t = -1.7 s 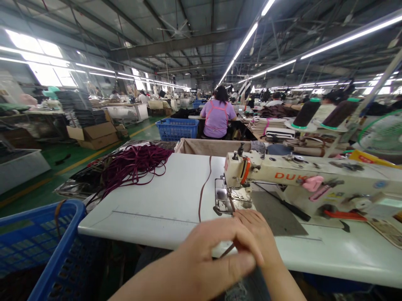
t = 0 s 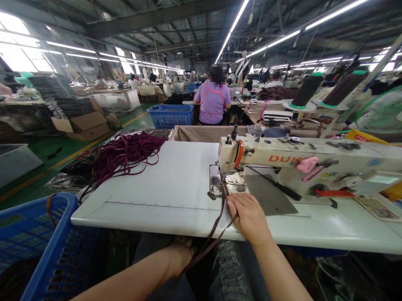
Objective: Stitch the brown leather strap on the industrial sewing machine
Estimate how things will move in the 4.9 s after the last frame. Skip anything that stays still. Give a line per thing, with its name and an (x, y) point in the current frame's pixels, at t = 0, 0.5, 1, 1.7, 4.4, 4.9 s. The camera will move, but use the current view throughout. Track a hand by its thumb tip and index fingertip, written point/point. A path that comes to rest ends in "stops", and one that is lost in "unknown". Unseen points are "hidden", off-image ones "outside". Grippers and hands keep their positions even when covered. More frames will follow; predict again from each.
right hand: (229, 201)/(226, 198) (230, 201)/(226, 199) (229, 201)/(226, 199) (229, 201)/(225, 198) (230, 204)/(231, 206) (237, 200)/(227, 198)

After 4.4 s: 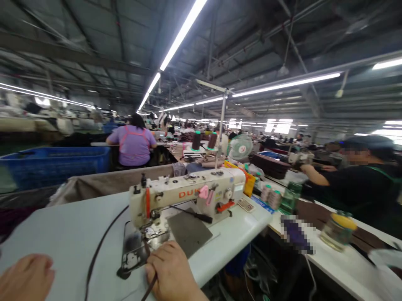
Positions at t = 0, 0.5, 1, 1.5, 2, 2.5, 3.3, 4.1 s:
brown leather strap: (147, 250) (143, 248) stops
right hand: (146, 268)/(148, 269) (153, 257)/(141, 261) (148, 261)/(141, 262) (144, 263)/(141, 262) stops

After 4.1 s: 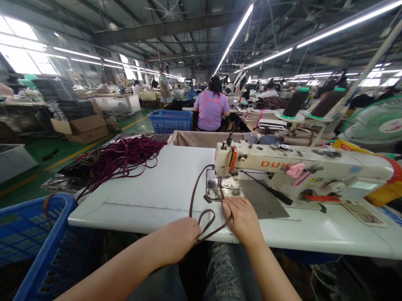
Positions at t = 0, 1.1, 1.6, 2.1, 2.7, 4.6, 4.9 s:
left hand: (193, 240)/(195, 242) (227, 275)/(233, 276) unknown

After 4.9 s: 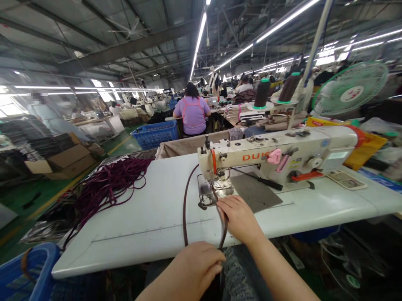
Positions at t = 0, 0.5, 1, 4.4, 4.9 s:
left hand: (219, 267)/(226, 267) (190, 214)/(194, 201) (158, 198)/(146, 194) (271, 234)/(280, 220) unknown

